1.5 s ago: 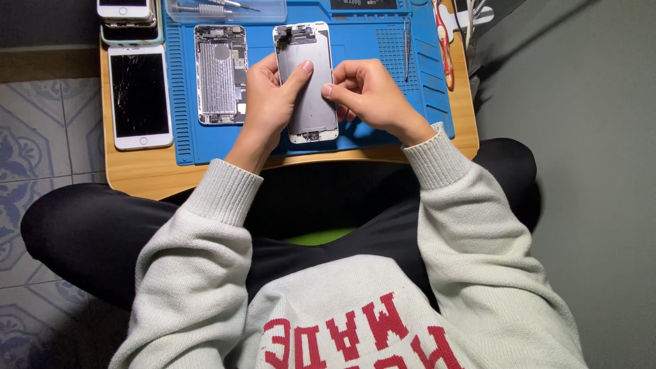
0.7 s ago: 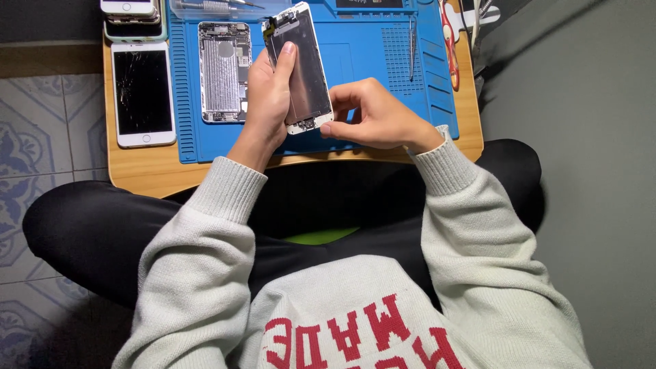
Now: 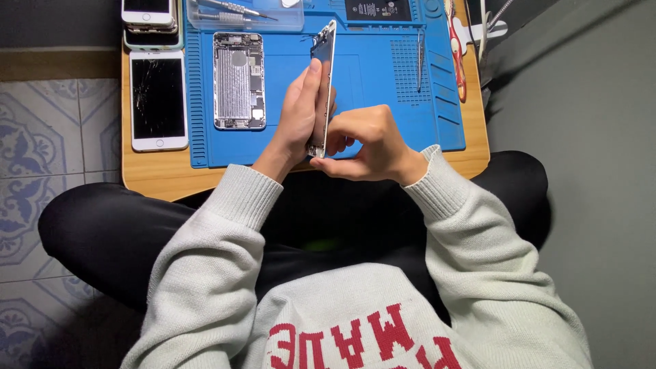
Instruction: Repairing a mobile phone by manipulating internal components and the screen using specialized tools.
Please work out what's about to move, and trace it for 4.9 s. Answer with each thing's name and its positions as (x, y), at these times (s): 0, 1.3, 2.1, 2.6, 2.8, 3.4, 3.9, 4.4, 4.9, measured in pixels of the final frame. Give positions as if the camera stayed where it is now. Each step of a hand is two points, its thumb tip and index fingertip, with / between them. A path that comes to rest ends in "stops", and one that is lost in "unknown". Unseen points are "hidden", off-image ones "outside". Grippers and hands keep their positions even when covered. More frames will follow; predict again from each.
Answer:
white phone screen assembly with metal backplate: (323, 90) (327, 95) (330, 96) (325, 103) (326, 104) (326, 105) (326, 106) (329, 108) (332, 109)
metal tweezers: (420, 62) (420, 62) (420, 62) (420, 62) (420, 62) (420, 62) (420, 62) (420, 62) (414, 49)
left hand: (317, 62)/(320, 91) (325, 65)/(322, 84) (329, 79)/(313, 57) (326, 92)/(301, 57) (327, 92)/(301, 59) (327, 93)/(301, 60) (329, 95)/(298, 63) (326, 99)/(313, 70) (326, 98)/(327, 95)
right hand: (311, 160)/(330, 150) (311, 169)/(333, 149) (349, 60)/(350, 58) (341, 67)/(346, 76) (340, 66)/(347, 76) (336, 75)/(348, 63) (333, 75)/(344, 70) (334, 77)/(344, 70) (371, 46)/(367, 46)

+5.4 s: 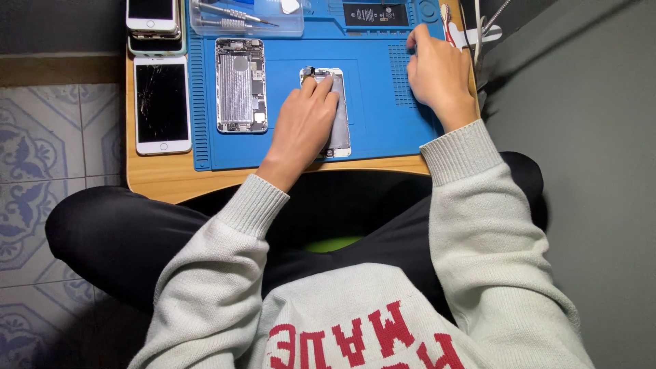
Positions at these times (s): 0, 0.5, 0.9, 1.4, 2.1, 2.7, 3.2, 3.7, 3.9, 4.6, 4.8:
metal tweezers: (403, 43) (395, 31) (409, 16) (400, 19) (389, 51) (390, 56) (371, 72) (384, 72) (373, 107) (368, 114) (367, 114)
left hand: (323, 103)/(327, 108) (324, 105)/(330, 103) (323, 104)/(332, 93) (325, 105)/(334, 93) (323, 105)/(333, 97) (334, 96)/(335, 94) (334, 103)/(331, 95) (333, 100)/(330, 93) (332, 101)/(326, 100) stops
right hand: (416, 55)/(415, 45) (395, 28)/(392, 21) (397, 11)/(397, 23) (390, 13)/(390, 22) (375, 46)/(374, 57) (374, 54)/(375, 61) (357, 72)/(358, 80) (367, 71)/(370, 75) (353, 101)/(359, 102) (349, 108)/(352, 111) (349, 107)/(352, 112)

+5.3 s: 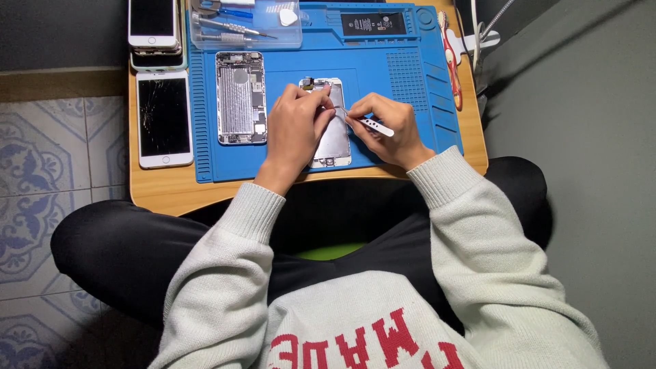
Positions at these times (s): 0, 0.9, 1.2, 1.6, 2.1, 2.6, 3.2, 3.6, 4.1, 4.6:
metal tweezers: (366, 122) (362, 70) (360, 74) (360, 74) (363, 72) (362, 73) (405, 60) (430, 55) (414, 54) (413, 73)
left hand: (331, 111)/(325, 109) (333, 108)/(327, 112) (333, 109)/(328, 110) (333, 108)/(327, 111) (333, 109)/(327, 113) (334, 110)/(329, 110) (347, 115)/(331, 106) (350, 125)/(336, 102) stops
right hand: (347, 113)/(350, 118) (350, 66)/(350, 78) (347, 70)/(347, 79) (348, 70)/(348, 80) (348, 69)/(348, 80) (348, 70)/(348, 81) (393, 54)/(389, 50) (430, 56)/(429, 45) (415, 71)/(415, 56) (402, 54)/(401, 41)

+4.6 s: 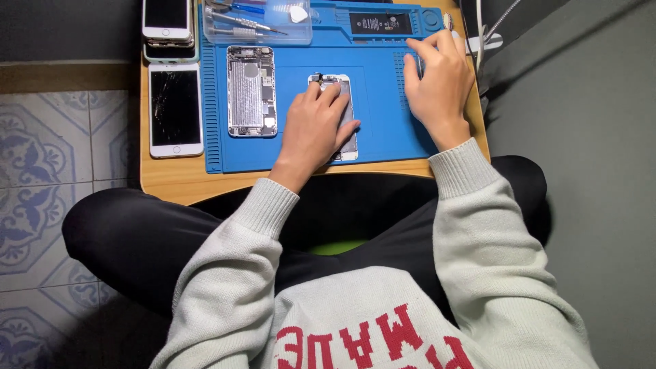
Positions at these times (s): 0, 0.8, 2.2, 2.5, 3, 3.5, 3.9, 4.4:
blue-handled small screwdriver: (244, 7) (244, 7) (360, 52) (354, 55) (353, 57) (350, 59) stops
right hand: (410, 53)/(409, 41) (266, 16)/(275, 9) (350, 65)/(368, 34) (345, 68)/(361, 40) (343, 69)/(359, 42) (344, 67)/(354, 45) (340, 59)/(346, 48) (347, 53)/(343, 48)

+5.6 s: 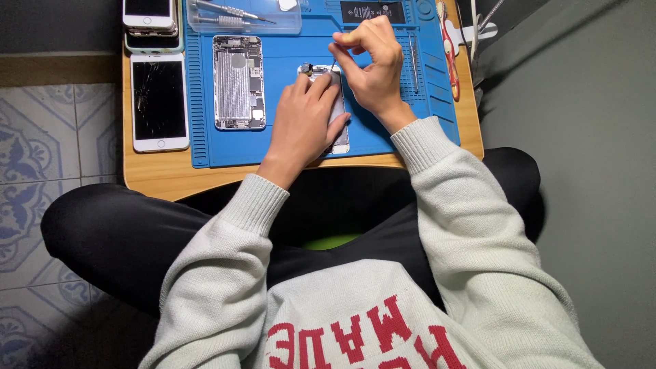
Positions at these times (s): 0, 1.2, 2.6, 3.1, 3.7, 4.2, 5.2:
white phone screen assembly with metal backplate: (334, 106) (334, 106) (334, 106) (334, 106) (334, 106) (334, 106) (320, 102)
blue-handled small screwdriver: (335, 53) (334, 51) (339, 54) (357, 40) (335, 19) outside outside
left hand: (348, 115)/(335, 89) (349, 115)/(334, 93) (348, 115)/(336, 89) (349, 118)/(336, 89) (348, 116)/(334, 91) (340, 120)/(330, 109) (309, 73)/(303, 61)
right hand: (330, 42)/(338, 46) (330, 43)/(330, 40) (333, 48)/(339, 40) (360, 37)/(366, 16) (329, 17)/(333, 17) outside (333, 124)/(339, 96)

